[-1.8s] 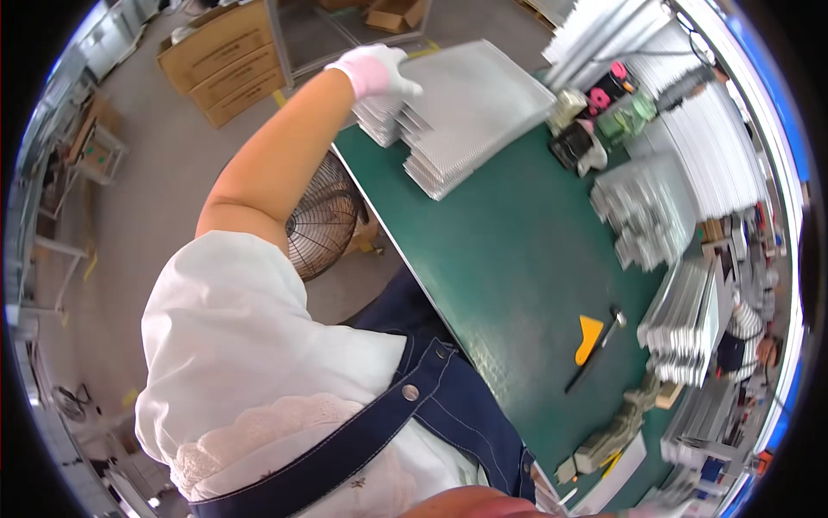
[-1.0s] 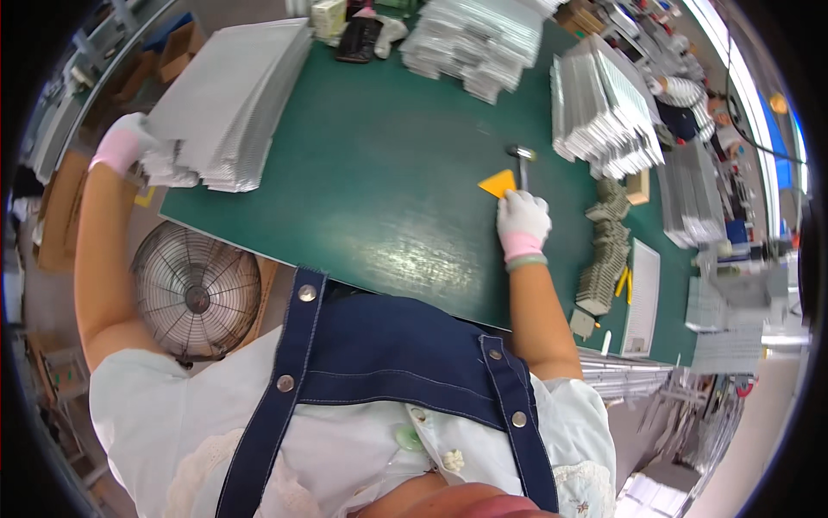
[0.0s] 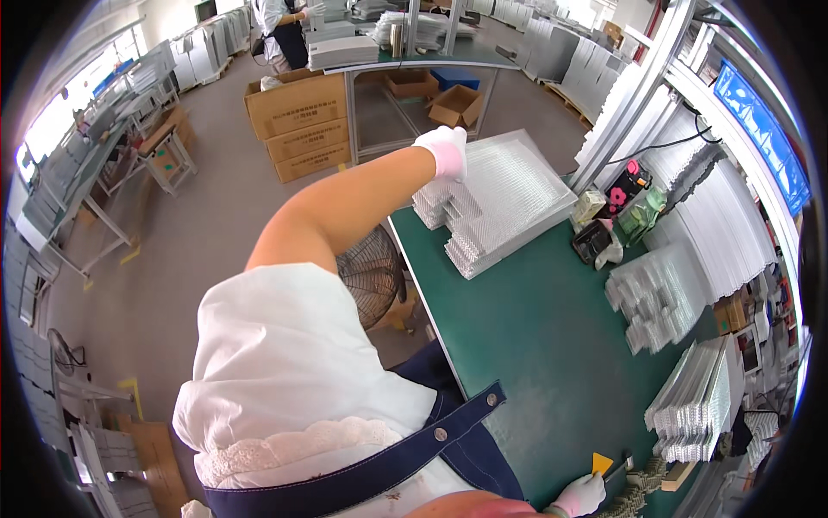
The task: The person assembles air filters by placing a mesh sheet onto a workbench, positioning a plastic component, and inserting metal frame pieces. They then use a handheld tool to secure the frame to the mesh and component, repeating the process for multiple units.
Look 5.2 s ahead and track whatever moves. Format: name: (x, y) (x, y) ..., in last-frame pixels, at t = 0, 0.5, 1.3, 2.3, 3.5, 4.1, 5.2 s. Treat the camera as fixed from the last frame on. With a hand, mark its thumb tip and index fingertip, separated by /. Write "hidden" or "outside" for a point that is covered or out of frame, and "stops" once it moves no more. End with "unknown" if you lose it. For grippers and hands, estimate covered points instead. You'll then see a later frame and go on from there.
black-handled hammer: (617, 470) (617, 468) hidden hidden (602, 482) stops
notched metal mesh sheet: (492, 184) (586, 222) (559, 393) (559, 393) hidden hidden hidden
notched metal mesh sheet: (662, 287) (662, 287) (662, 287) (701, 265) (547, 398) (546, 395) (532, 399)
left hand: (456, 170)/(453, 152) (534, 190)/(548, 175) (645, 272)/(640, 262) (676, 244)/(672, 241) (526, 387)/(531, 364) (522, 384)/(526, 363) (503, 405)/(533, 375)
right hand: (594, 474)/(597, 477) (590, 476)/(597, 476) (646, 360)/(658, 352) (727, 303)/(728, 303) (541, 449)/(557, 456) (538, 449)/(554, 455) (715, 385)/(720, 406)

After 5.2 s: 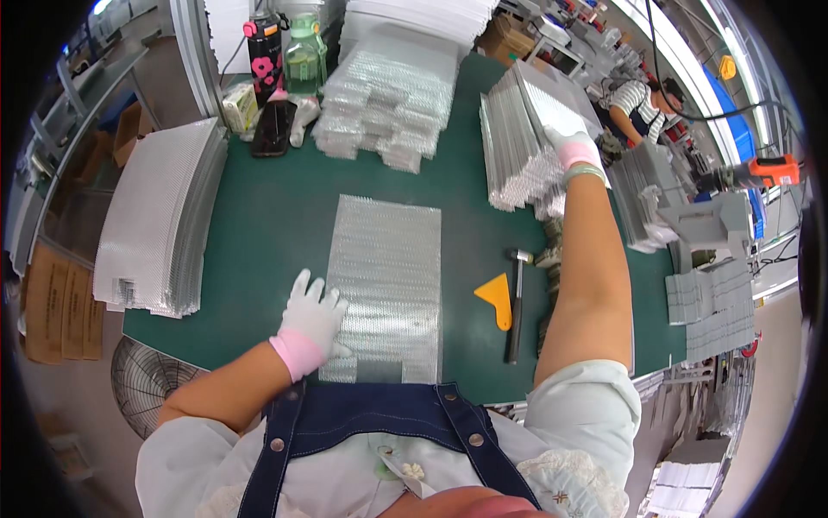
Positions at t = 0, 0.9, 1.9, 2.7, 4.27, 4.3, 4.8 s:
notched metal mesh sheet: (559, 106) (553, 104) (599, 116) (419, 301) (384, 293) (383, 292) (382, 312)
left hand: (345, 354)/(339, 301) (348, 353)/(339, 301) (350, 351)/(337, 305) (371, 334)/(344, 294) (358, 342)/(322, 311) (359, 346)/(323, 312) (368, 390)/(355, 361)
right hand: (549, 125)/(576, 137) (562, 105)/(570, 105) (665, 105)/(674, 116) (482, 348)/(518, 310) (416, 347)/(443, 332) (416, 347)/(443, 332) (388, 396)/(413, 373)

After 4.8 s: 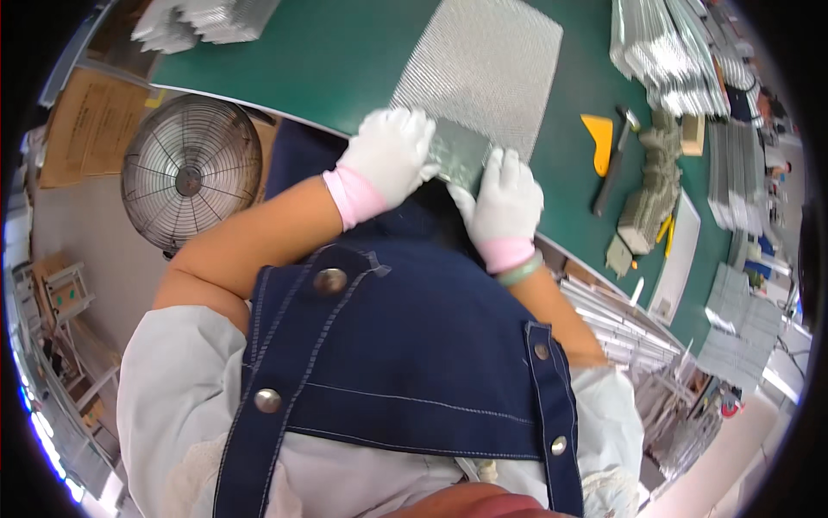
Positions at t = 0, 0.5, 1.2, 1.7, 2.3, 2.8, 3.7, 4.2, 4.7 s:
notched metal mesh sheet: (481, 71) (487, 92) (455, 105) (453, 106) (460, 104) (471, 112) (476, 108) (478, 106) (485, 85)
gray plastic latch component: (618, 256) (620, 247) (432, 218) (431, 189) (434, 191) (440, 182) (442, 201) (447, 193) (474, 164)
left hand: (429, 169)/(425, 127) (425, 187)/(420, 165) (396, 149)/(402, 166) (401, 155)/(414, 162) (411, 177)/(415, 187) (434, 134)/(423, 118) unknown
right hand: (451, 184)/(492, 162) (611, 239)/(630, 250) (446, 217)/(442, 213) (441, 193)/(441, 188) (487, 196)/(477, 196) (443, 208)/(418, 215) (445, 203)/(424, 206) (498, 246)/(502, 243) (535, 302)/(531, 302)

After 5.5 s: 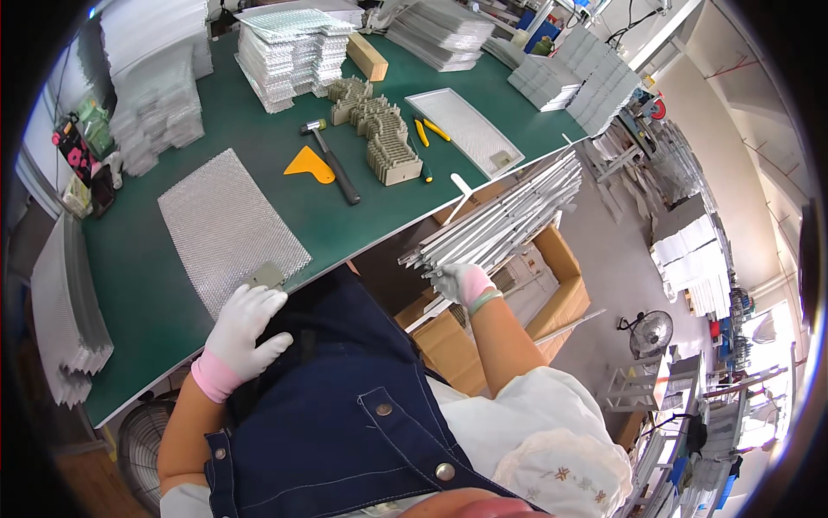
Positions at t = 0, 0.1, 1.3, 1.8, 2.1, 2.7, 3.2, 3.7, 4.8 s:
notched metal mesh sheet: (232, 228) (232, 228) (232, 228) (232, 228) (232, 228) (233, 263) (237, 273) (240, 266) (247, 271)
gray plastic latch component: (264, 277) (264, 277) (264, 277) (264, 277) (264, 277) (258, 324) stops
bendable metal frame strip: (437, 308) (427, 311) (266, 334) (291, 337) (298, 369) (295, 372) (294, 375) (288, 367) (285, 356)
left hand: (288, 341)/(282, 298) (287, 343)/(283, 300) (164, 336)/(158, 297) (206, 302)/(194, 302) (228, 354)/(224, 367) (217, 355)/(222, 349) (222, 359)/(226, 345) (217, 346)/(225, 327) (221, 346)/(227, 339)
right hand: (443, 261)/(436, 263) (435, 265)/(427, 271) (436, 229)/(418, 216) (297, 250)/(293, 227) (316, 295)/(323, 265) (312, 294)/(313, 292) (309, 293)/(305, 295) (305, 283)/(301, 284) (307, 284)/(299, 280)

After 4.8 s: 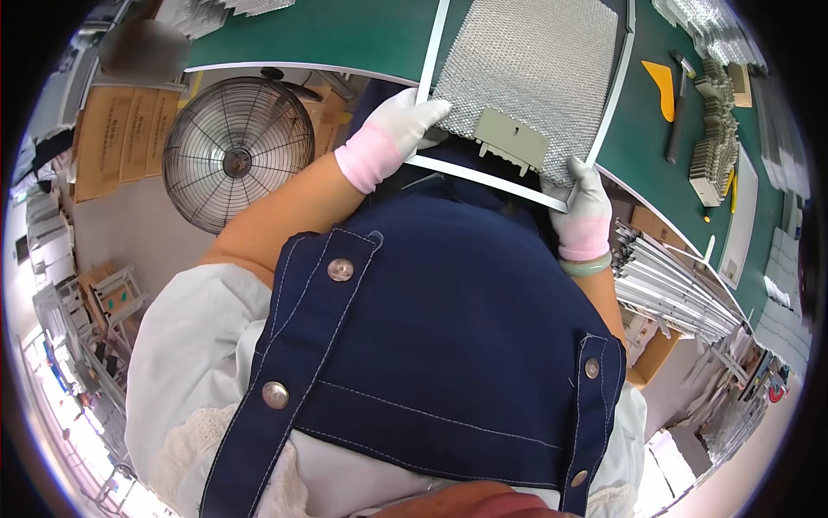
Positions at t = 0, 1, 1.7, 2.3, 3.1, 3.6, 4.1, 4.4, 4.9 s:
notched metal mesh sheet: (528, 78) (521, 89) (529, 98) (531, 89) (553, 58) (535, 37) outside outside outside
gray plastic latch component: (511, 137) (506, 149) (498, 145) (504, 152) (503, 174) (488, 196) (504, 193) stops
bendable metal frame strip: (489, 181) (491, 172) (486, 169) (492, 174) (485, 196) (476, 221) (489, 218) (483, 214) (486, 211)
left hand: (445, 105)/(451, 104) (450, 102)/(457, 98) (458, 98)/(465, 97) (456, 103)/(463, 103) (473, 32)/(475, 46) (472, 16)/(470, 7) outside outside outside
right hand: (579, 160)/(574, 147) (566, 163)/(555, 151) (548, 163)/(538, 160) (574, 162)/(563, 151) (587, 180)/(570, 146) (585, 189)/(575, 156) (617, 153)/(608, 139) (627, 174)/(620, 138) (635, 174)/(629, 138)

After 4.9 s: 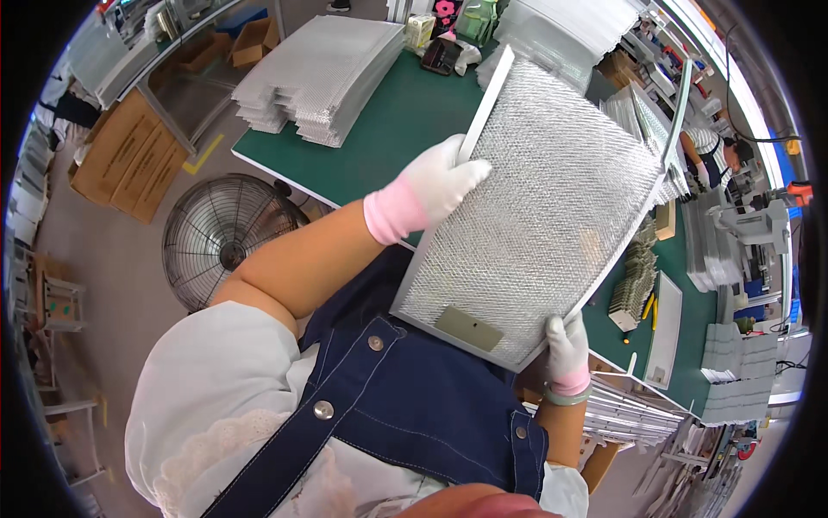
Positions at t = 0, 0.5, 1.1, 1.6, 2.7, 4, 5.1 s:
notched metal mesh sheet: (533, 210) (507, 279) (473, 307) (465, 301) (467, 295) (510, 251) (446, 293)
gray plastic latch component: (468, 328) (565, 377) (560, 385) (561, 375) hidden (371, 237) (332, 257)
bendable metal frame strip: (453, 341) (566, 392) (562, 402) (561, 397) (562, 395) (352, 259) (309, 263)
left hand: (487, 162)/(492, 155) (416, 338)/(416, 328) (547, 267)/(539, 246) (510, 231)/(494, 212) (492, 223)/(484, 207) (546, 175)/(536, 158) (508, 243)/(503, 221)
right hand: (555, 314)/(554, 291) (589, 290)/(597, 302) (562, 268)/(577, 277) (561, 261)/(572, 269) (525, 242)/(539, 250) (509, 356)/(492, 340) (527, 244)/(545, 249)

